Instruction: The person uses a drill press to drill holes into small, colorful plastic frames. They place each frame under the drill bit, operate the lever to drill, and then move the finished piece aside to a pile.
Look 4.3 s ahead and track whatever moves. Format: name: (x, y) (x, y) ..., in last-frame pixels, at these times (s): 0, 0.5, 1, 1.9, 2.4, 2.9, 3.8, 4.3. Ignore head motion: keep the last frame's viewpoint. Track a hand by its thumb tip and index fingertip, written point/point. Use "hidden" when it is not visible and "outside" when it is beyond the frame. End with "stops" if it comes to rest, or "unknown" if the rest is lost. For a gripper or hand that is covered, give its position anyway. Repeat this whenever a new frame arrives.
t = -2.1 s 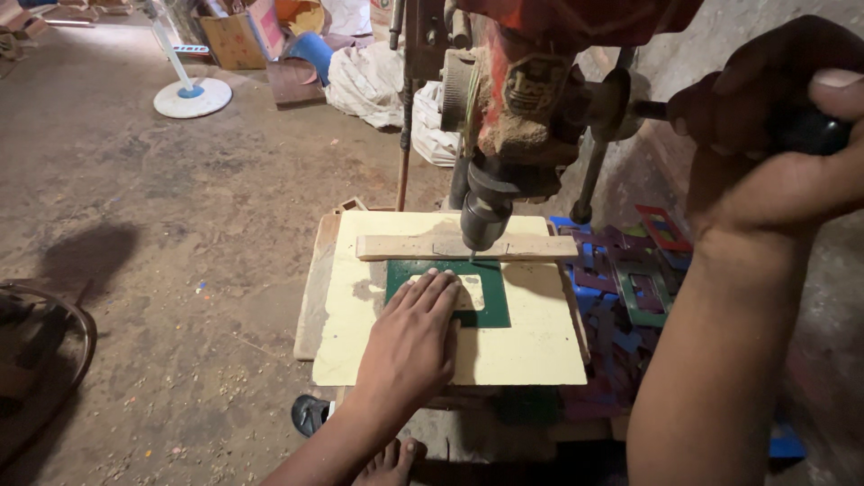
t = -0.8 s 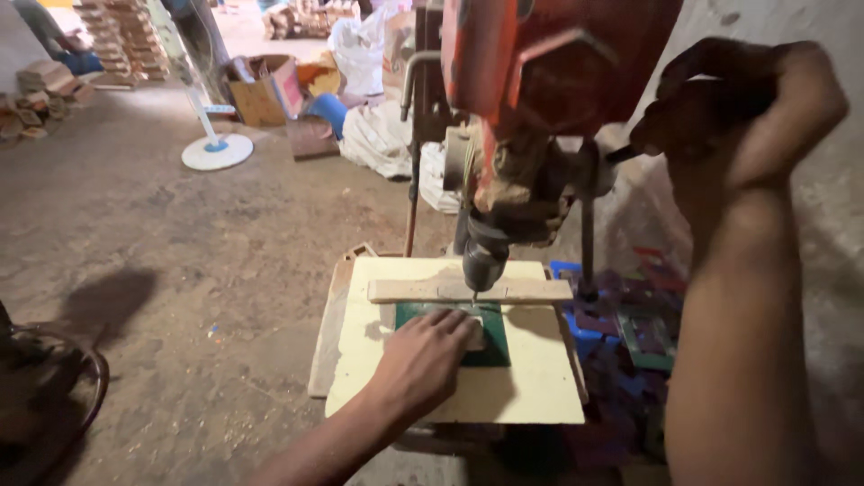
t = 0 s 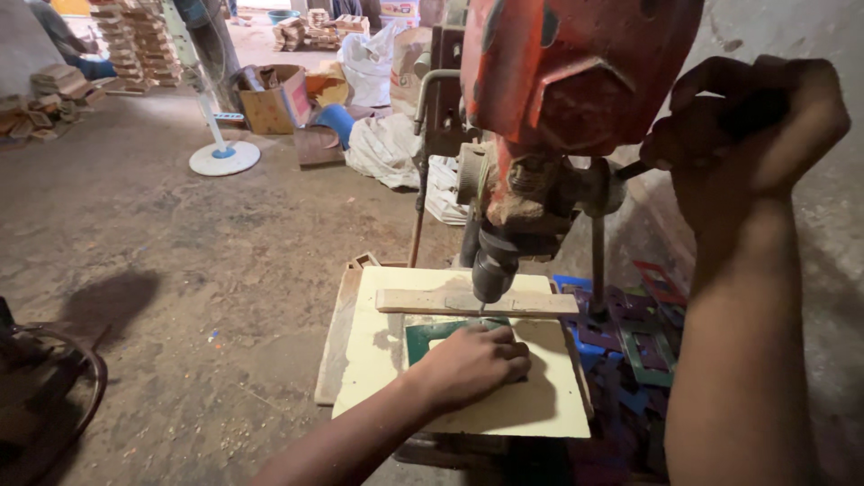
green plastic frame: (462, 350) (463, 378) (504, 350) (507, 347) (510, 348) (506, 348) (461, 347) (460, 344)
drill press feed lever with black knob: (659, 157) (657, 167) (653, 169) (639, 205) (615, 239) (642, 201) (650, 197) (634, 219)
left hand: (512, 372)/(523, 362) (494, 360)/(486, 361) (458, 341)/(456, 329) (475, 372)/(472, 341) (469, 371)/(471, 344) (483, 376)/(481, 341) (473, 370)/(468, 333) (472, 369)/(468, 333)
right hand: (779, 66)/(697, 108) (778, 77)/(697, 122) (812, 96)/(691, 139) (755, 196)/(693, 199) (704, 283)/(670, 279) (756, 190)/(699, 193) (774, 167)/(690, 186) (749, 233)/(688, 233)

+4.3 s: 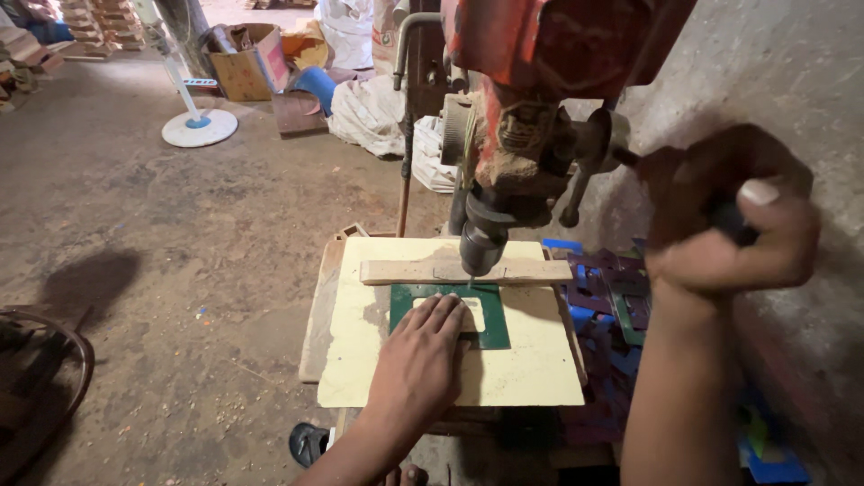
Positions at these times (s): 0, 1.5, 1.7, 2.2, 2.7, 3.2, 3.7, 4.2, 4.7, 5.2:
green plastic frame: (450, 316) (454, 341) (495, 365) (547, 394) (619, 323) stops
green plastic frame: hidden hidden hidden hidden hidden hidden outside (511, 369) (494, 324) (494, 323)
drill press feed lever with black knob: (655, 173) (617, 227) (617, 227) (617, 227) (617, 227) (617, 227) (617, 227) (617, 227) (629, 164) (627, 133)
left hand: (461, 338)/(456, 301) (467, 390)/(472, 345) (478, 427)/(479, 383) (495, 430)/(521, 371) (506, 430)/(512, 358) (500, 433)/(504, 361) (494, 426)/(498, 359) (459, 381)/(469, 349) (469, 389)/(470, 355) (459, 350)/(460, 323)
right hand: (771, 188)/(699, 190) (533, 391)/(545, 363) (559, 399)/(572, 393) (599, 435)/(603, 437) (562, 414)/(573, 405) (532, 438)/(557, 421) outside (536, 325)/(534, 322) (645, 146)/(641, 134) (758, 82)/(724, 66)

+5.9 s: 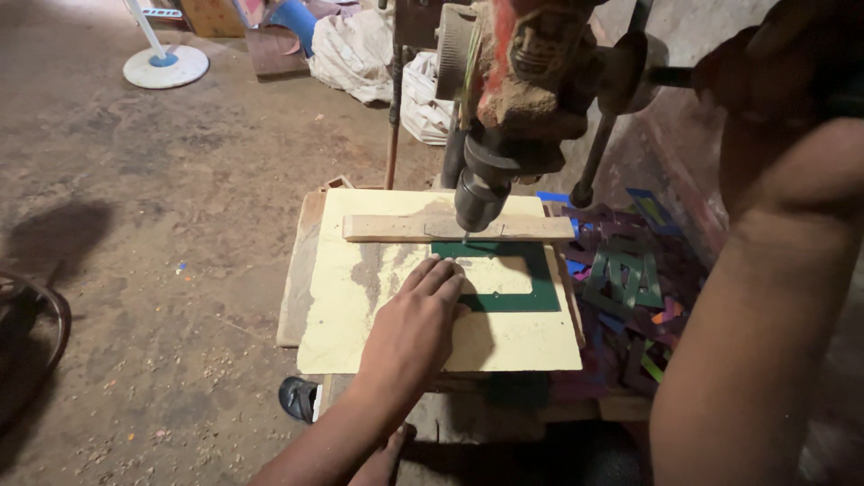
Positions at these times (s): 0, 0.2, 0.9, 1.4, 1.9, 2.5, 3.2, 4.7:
green plastic frame: (495, 277) (497, 278) (497, 277) (484, 277) (431, 275) (440, 275) stops
drill press feed lever with black knob: (695, 78) (689, 87) (669, 135) (713, 58) (728, 60) (720, 70) (681, 126) outside
left hand: (458, 306)/(458, 276) (454, 305)/(460, 276) (460, 303)/(461, 277) (440, 304)/(437, 273) (419, 303)/(430, 258) (462, 301)/(457, 260) (465, 302)/(457, 261) (476, 295)/(498, 272)
right hand: (802, 59)/(758, 43) (794, 66)/(752, 50) (763, 188)/(727, 162) (841, 71)/(792, 69) (811, 48)/(769, 61) (794, 75)/(756, 91) (756, 193)/(717, 192) outside

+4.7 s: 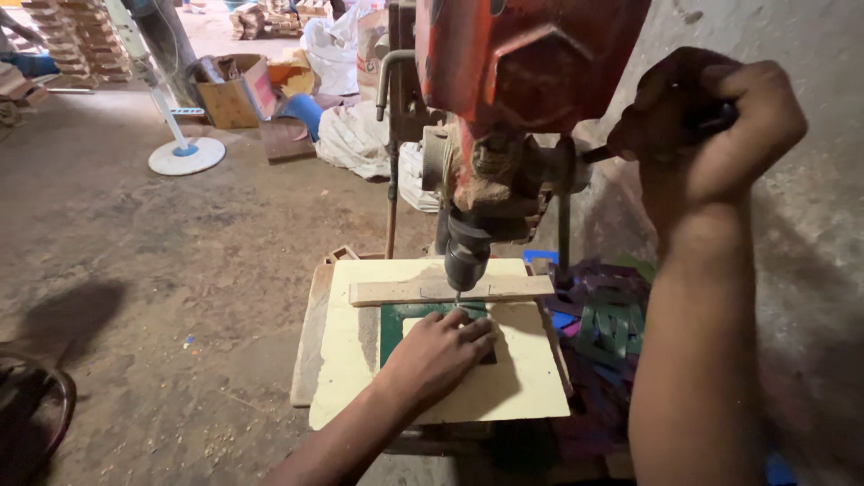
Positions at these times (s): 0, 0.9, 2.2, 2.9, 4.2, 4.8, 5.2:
green plastic frame: (436, 335) (474, 331) (478, 328) (473, 334) (433, 332) stops
drill press feed lever with black knob: (629, 143) (619, 158) (599, 210) (625, 166) (619, 175) (602, 190) (594, 212)
left hand: (467, 355)/(486, 333) (435, 329)/(430, 316) (455, 361)/(454, 331) (432, 368)/(441, 333) (445, 359)/(435, 319) (448, 361)/(445, 319) (450, 359)/(445, 318)
right hand: (740, 80)/(647, 112) (732, 110)/(658, 139) (670, 253)/(639, 250) (743, 135)/(686, 152) (719, 151)/(661, 178) (689, 192)/(659, 211) (673, 252)/(648, 262)

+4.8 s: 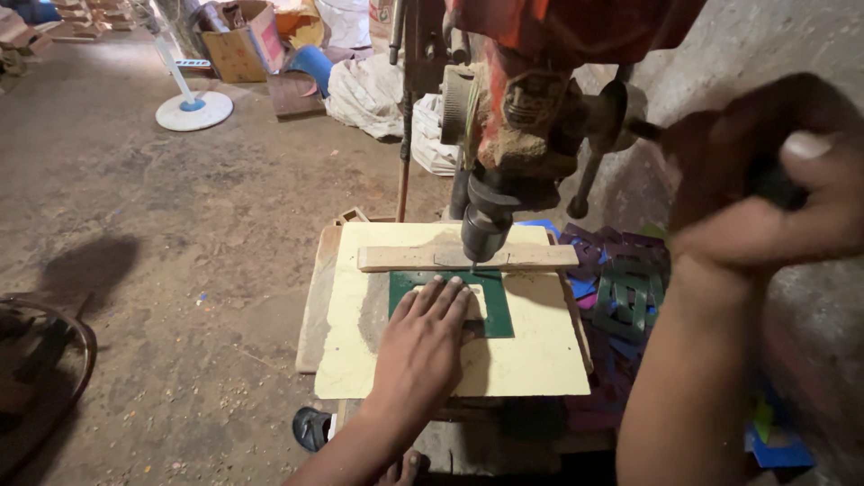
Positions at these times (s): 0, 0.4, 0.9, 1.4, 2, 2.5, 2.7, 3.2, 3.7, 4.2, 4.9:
green plastic frame: (450, 305) (450, 303) (453, 303) (511, 363) (646, 314) (626, 303) stops
green plastic frame: hidden hidden hidden hidden hidden hidden hidden hidden (542, 403) (503, 343) (505, 305)
drill press feed lever with black knob: (671, 140) (657, 168) (670, 184) (652, 204) (652, 204) (652, 204) (652, 204) (652, 204) (652, 204) (652, 204) (694, 110)
left hand: (462, 328)/(461, 284) (464, 327)/(460, 283) (466, 325)/(462, 283) (483, 389)/(499, 369) (510, 404)/(518, 311) (517, 409)/(515, 329) (517, 409)/(515, 333) (515, 410)/(517, 332) (477, 391)/(493, 331) (477, 384)/(475, 335) (465, 338)/(472, 303)
right hand: (780, 146)/(731, 170) (747, 219)/(709, 230) (733, 259)/(710, 241) (554, 426)/(556, 413) (661, 359)/(664, 375) (532, 420)/(559, 385) (534, 418)/(560, 389) (544, 431)/(554, 422) (590, 408)/(589, 405) (580, 223)/(578, 209) outside/(753, 56)

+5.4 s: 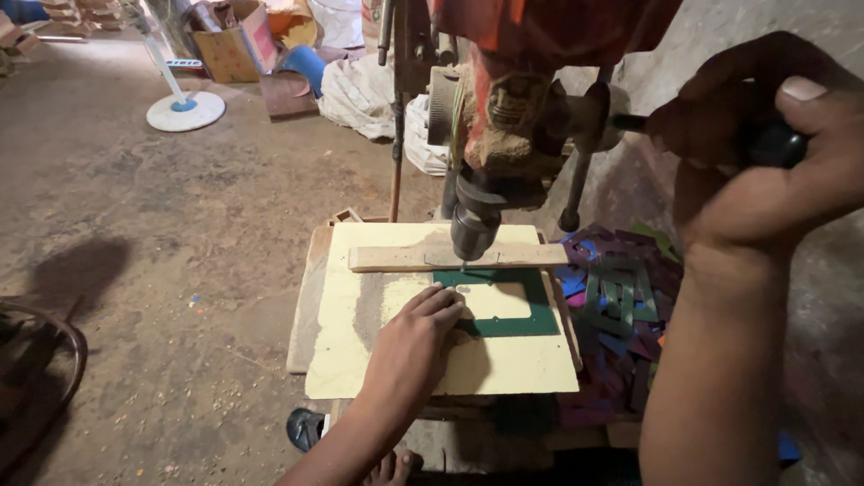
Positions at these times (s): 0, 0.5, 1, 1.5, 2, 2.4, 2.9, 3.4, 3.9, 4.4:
green plastic frame: (494, 302) (494, 305) (495, 306) (493, 302) (494, 304) (442, 304) (441, 304) (443, 305) (439, 297) (496, 349)
drill press feed lever with black knob: (659, 128) (648, 166) (649, 167) (638, 173) (653, 144) (659, 130) (653, 139) (640, 185) (670, 77) (648, 68)
left hand: (447, 334)/(461, 306) (457, 334)/(459, 309) (459, 334)/(461, 308) (460, 334)/(457, 306) (494, 386)/(505, 330) (449, 332)/(447, 307) (451, 330)/(452, 287) (453, 328)/(453, 288) (460, 336)/(489, 304) (488, 327)/(483, 322)
right hand: (795, 113)/(700, 121) (758, 189)/(698, 195) (725, 201)/(694, 196) (713, 220)/(676, 218) (753, 170)/(715, 169) (777, 104)/(711, 120) (789, 122)/(710, 141) (697, 247)/(668, 234) outside/(758, 9) outside

